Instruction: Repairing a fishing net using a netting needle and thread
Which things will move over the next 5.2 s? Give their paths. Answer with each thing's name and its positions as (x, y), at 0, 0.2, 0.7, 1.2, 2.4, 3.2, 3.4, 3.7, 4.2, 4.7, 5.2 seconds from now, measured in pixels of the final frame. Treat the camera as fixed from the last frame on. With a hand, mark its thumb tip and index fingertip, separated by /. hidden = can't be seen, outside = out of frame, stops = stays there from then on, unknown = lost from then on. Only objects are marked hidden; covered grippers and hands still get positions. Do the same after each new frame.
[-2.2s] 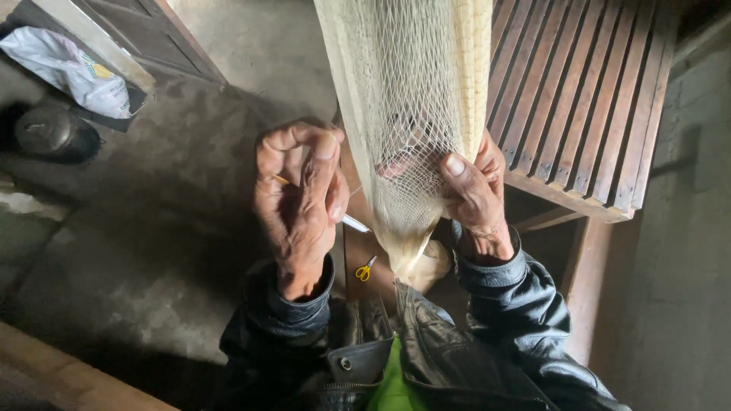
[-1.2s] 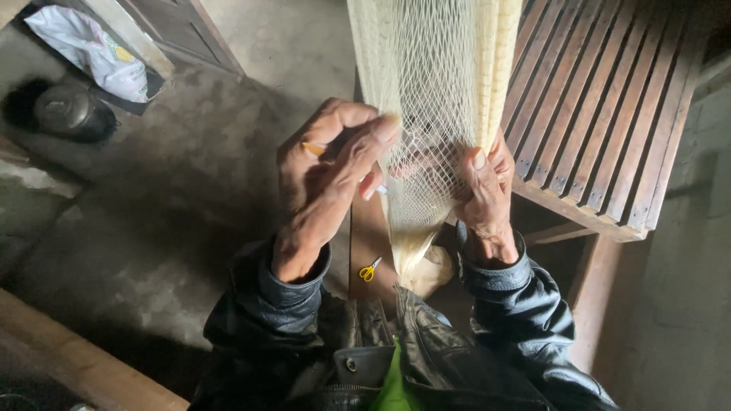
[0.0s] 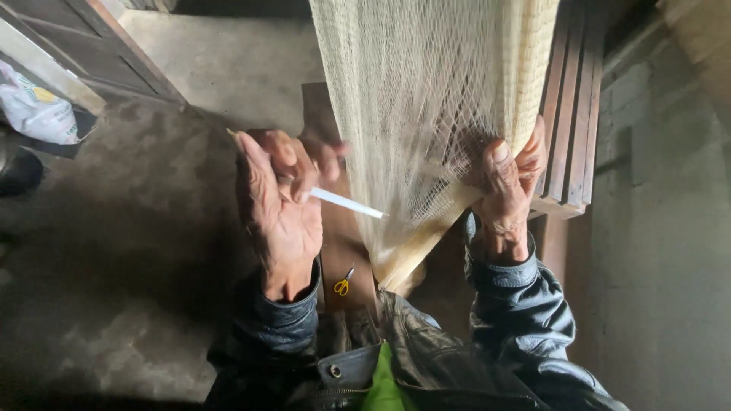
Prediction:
cream fishing net: (434, 128) (430, 130) (422, 131) (431, 131) (412, 132) (413, 127) (409, 124) (407, 123) (392, 125) (389, 121) (376, 122)
orange netting needle with white thread: (329, 198) (316, 212) (277, 208) (344, 174) (342, 185) (334, 183) (304, 198) (294, 221) (273, 230) hidden hidden
left hand: (237, 144)/(293, 164) (219, 162)/(281, 160) (241, 178)/(289, 171) (383, 138)/(372, 117) (338, 226)/(372, 144) (358, 149)/(352, 135) (319, 160)/(313, 147) (307, 185)/(300, 172) (298, 198)/(287, 187) (292, 199)/(269, 187) (296, 210)/(275, 199)
right hand: (496, 142)/(502, 125) (492, 139)/(502, 118) (473, 143)/(492, 103) (456, 162)/(474, 118) (437, 184)/(438, 167) (452, 195)/(442, 153) (450, 178)/(446, 156) (447, 159)/(455, 131) (444, 144)/(459, 106) (443, 137)/(462, 93) (428, 148)/(442, 99)

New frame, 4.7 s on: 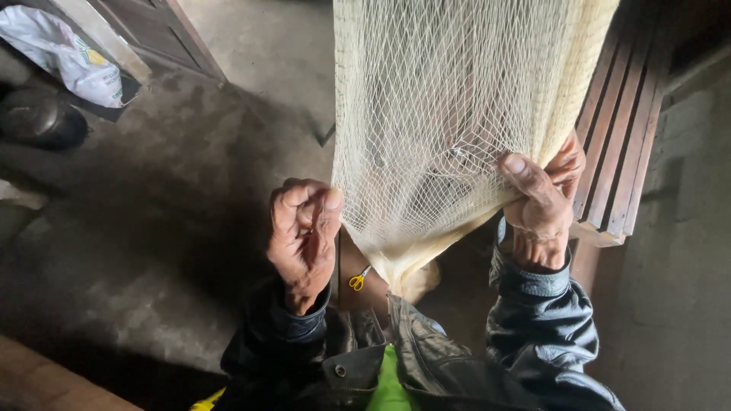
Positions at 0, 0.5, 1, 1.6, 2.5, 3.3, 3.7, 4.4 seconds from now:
cream fishing net: (448, 135) (434, 135) (448, 139) (469, 135) (472, 134) (457, 135) stops
orange netting needle with white thread: hidden hidden hidden (347, 245) (367, 250) (322, 244) (319, 250) (388, 281)
left hand: (336, 202)/(315, 186) (338, 212)/(319, 199) (353, 204)/(342, 192) (334, 231)/(361, 235) (374, 246)/(405, 235) (318, 233)/(337, 219) (314, 237)/(336, 231) (391, 286)/(409, 264)
right hand: (501, 158)/(528, 115) (486, 169)/(508, 120) (497, 148)/(521, 110) (496, 160)/(514, 114) (500, 160)/(491, 126) (469, 145)/(470, 141) (462, 169)/(480, 125) (458, 161)/(463, 164)

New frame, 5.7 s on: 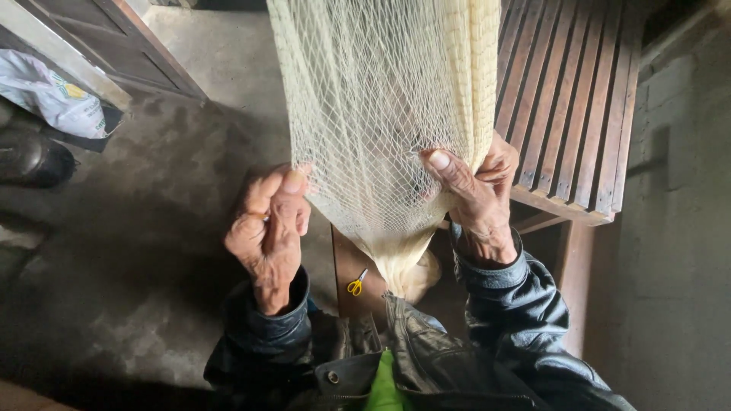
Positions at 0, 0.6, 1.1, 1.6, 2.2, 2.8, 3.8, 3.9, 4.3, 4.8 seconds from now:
cream fishing net: (391, 135) (402, 133) (400, 133) (408, 132) (401, 133) (384, 132) (385, 153) (385, 152) (390, 146) (389, 142)
orange netting needle with white thread: (274, 221) (290, 222) (295, 214) (308, 236) (408, 259) (364, 257) (360, 215) (360, 213) (360, 207) (360, 202)
left hand: (296, 178)/(299, 172) (319, 183)/(314, 179) (328, 184)/(323, 179) (315, 208)/(350, 214) (426, 263)/(448, 239) (375, 249)/(380, 223) (362, 216)/(353, 196) (363, 216)/(353, 195) (363, 208)/(353, 188) (364, 206)/(356, 186)
right hand: (423, 154)/(434, 144) (435, 145)/(443, 134) (427, 152)/(437, 138) (416, 159)/(427, 141) (400, 153)/(408, 137) (387, 150)/(392, 142) (391, 170)/(390, 162) (391, 168)/(391, 160) (399, 164)/(402, 147) (394, 161)/(398, 139)

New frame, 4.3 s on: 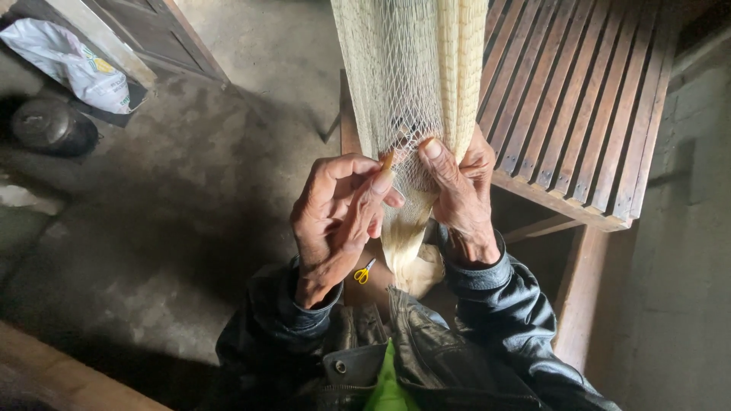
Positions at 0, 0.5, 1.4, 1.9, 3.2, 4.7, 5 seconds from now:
cream fishing net: (413, 126) (412, 121) (422, 119) (423, 118) (444, 150) (444, 117) (443, 128)
orange netting needle with white thread: (379, 182) (380, 177) (329, 190) (239, 179) (428, 293) (352, 135) (340, 139)
left hand: (383, 183)/(374, 163) (384, 181)/(376, 162) (327, 193)/(327, 168) (236, 178)/(231, 152) (453, 301)/(472, 290) (326, 172)/(364, 115) (335, 164)/(339, 117)
right hand: (420, 144)/(425, 128) (415, 141)/(421, 120) (425, 137)/(428, 126) (421, 139)/(427, 137) (470, 185)/(474, 176) (484, 151)/(481, 143) (494, 155)/(491, 145)

